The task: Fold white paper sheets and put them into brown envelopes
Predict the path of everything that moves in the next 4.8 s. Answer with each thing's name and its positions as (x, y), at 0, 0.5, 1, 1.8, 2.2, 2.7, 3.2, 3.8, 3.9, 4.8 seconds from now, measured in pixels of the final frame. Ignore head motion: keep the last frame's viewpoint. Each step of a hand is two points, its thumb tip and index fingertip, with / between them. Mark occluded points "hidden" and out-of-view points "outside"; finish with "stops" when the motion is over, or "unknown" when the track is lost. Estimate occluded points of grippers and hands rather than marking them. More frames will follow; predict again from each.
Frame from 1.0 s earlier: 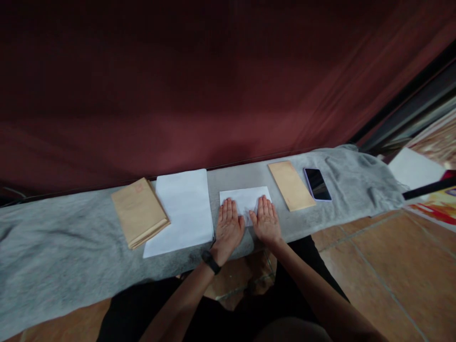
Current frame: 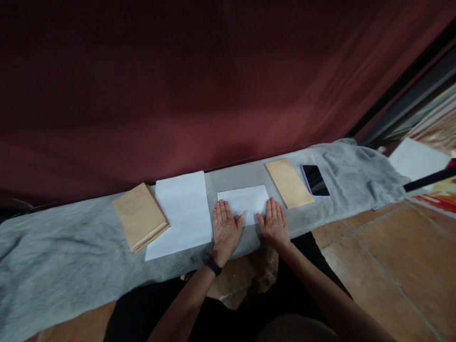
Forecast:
left hand: (242, 216)/(226, 203) (241, 216)/(234, 201) (244, 214)/(244, 198) (242, 214)/(243, 198) (242, 214)/(243, 199) (242, 214)/(243, 199) (242, 210)/(241, 197) (236, 209)/(226, 198) (236, 210)/(226, 198) (243, 208)/(243, 194)
right hand: (259, 216)/(269, 200) (253, 217)/(258, 200) (246, 209)/(247, 197) (246, 209)/(247, 197) (246, 209)/(247, 197) (246, 209)/(247, 197) (249, 208)/(251, 196) (261, 208)/(267, 195) (261, 208)/(267, 196) (243, 203)/(241, 193)

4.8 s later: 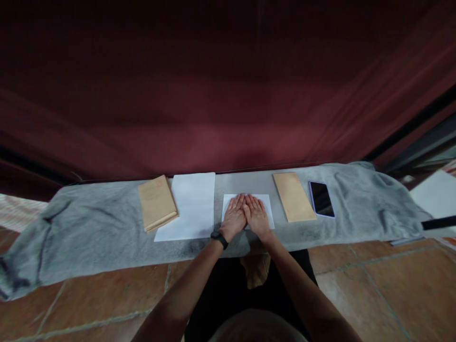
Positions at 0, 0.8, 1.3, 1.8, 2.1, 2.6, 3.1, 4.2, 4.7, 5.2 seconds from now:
left hand: (245, 212)/(247, 199) (243, 208)/(240, 196) (240, 208)/(234, 196) (238, 210)/(230, 198) (236, 212)/(229, 200) (236, 217)/(230, 204) (240, 227)/(241, 213) (234, 223)/(230, 211) (231, 219)/(223, 207) (225, 219)/(222, 209)
right hand: (245, 208)/(245, 198) (251, 207)/(255, 196) (255, 207)/(262, 197) (257, 209)/(266, 199) (259, 213)/(267, 201) (262, 218)/(267, 205) (244, 228)/(246, 215) (256, 227)/(263, 212) stops

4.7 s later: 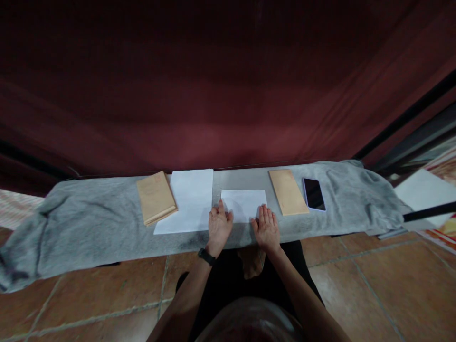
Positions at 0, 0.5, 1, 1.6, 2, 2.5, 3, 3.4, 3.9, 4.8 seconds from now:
folded white paper sheet: (244, 206) (244, 206) (244, 205) (249, 201) (244, 196) (242, 198) (244, 207) stops
left hand: (229, 213)/(220, 202) (223, 214)/(219, 204) (228, 212)/(227, 212) (230, 209)/(231, 208) (229, 208)/(224, 196) (229, 206)/(228, 203) (231, 220)/(231, 210) (231, 211)/(225, 197) (231, 213)/(227, 198) (249, 230)/(252, 214)
right hand: (253, 221)/(261, 207) (253, 221)/(261, 207) (244, 224)/(249, 208) (251, 209)/(246, 205) (260, 203)/(254, 201) (256, 212)/(252, 209) (257, 223)/(253, 216) (258, 214)/(260, 203) (258, 214)/(262, 203) (241, 225)/(240, 211)

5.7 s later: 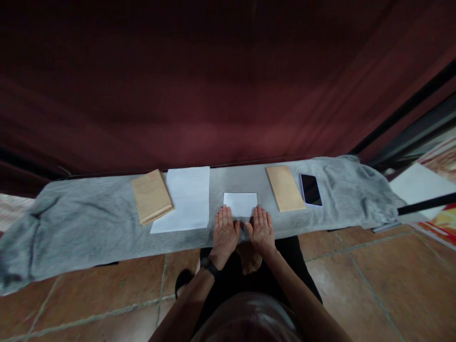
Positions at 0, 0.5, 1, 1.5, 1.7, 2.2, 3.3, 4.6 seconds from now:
left hand: (236, 223)/(228, 209) (233, 222)/(224, 209) (235, 221)/(232, 206) (241, 220)/(244, 204) (240, 218)/(242, 204) (238, 216)/(234, 202) (229, 214)/(222, 202) (238, 211)/(236, 198)
right hand: (246, 224)/(255, 209) (248, 223)/(257, 209) (247, 221)/(252, 207) (240, 217)/(242, 205) (240, 216)/(243, 204) (242, 215)/(250, 202) (253, 214)/(259, 202) (242, 210)/(246, 198)

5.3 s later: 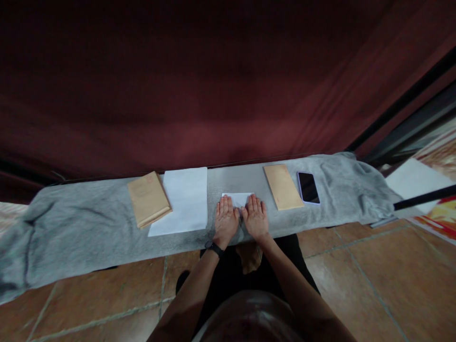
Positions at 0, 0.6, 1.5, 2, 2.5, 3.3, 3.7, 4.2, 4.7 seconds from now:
left hand: (235, 211)/(229, 198) (232, 211)/(225, 199) (234, 209)/(230, 196) (239, 207)/(240, 194) (237, 206)/(236, 194) (235, 206)/(229, 195) (232, 205)/(226, 194) (230, 205)/(222, 195) (229, 205)/(220, 195)
right hand: (243, 209)/(249, 198) (246, 210)/(253, 198) (247, 209)/(248, 198) (239, 204)/(240, 195) (240, 204)/(243, 195) (243, 204)/(248, 193) (245, 204)/(250, 193) (247, 204)/(252, 193) (249, 205)/(255, 194)

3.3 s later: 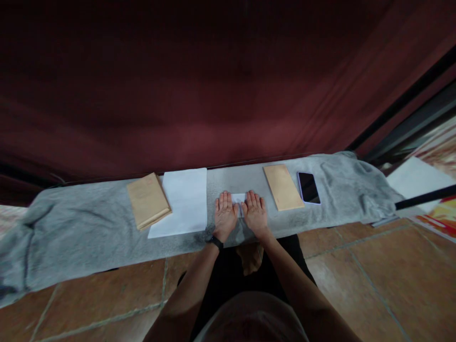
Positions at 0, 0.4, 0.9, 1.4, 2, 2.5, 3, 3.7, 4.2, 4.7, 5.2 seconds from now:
folded white paper sheet: (239, 205) (238, 205) (238, 205) (239, 205) (239, 206) (238, 206) (238, 208) (245, 198) (241, 208) stops
left hand: (235, 207)/(229, 195) (232, 206)/(226, 195) (230, 206)/(222, 196) (229, 206)/(220, 196) (231, 210)/(229, 197) (232, 216)/(226, 204) (228, 208)/(225, 200) (228, 201)/(228, 198) (228, 212)/(229, 196) (235, 211)/(236, 200) (243, 224)/(241, 209)
right hand: (243, 205)/(248, 194) (245, 205)/(250, 194) (247, 205)/(252, 194) (249, 206)/(255, 195) (251, 209)/(253, 197) (245, 218)/(248, 205) (246, 218)/(250, 205) (248, 205)/(241, 203) (254, 212)/(258, 200) (240, 222)/(239, 209) (241, 223)/(241, 209)

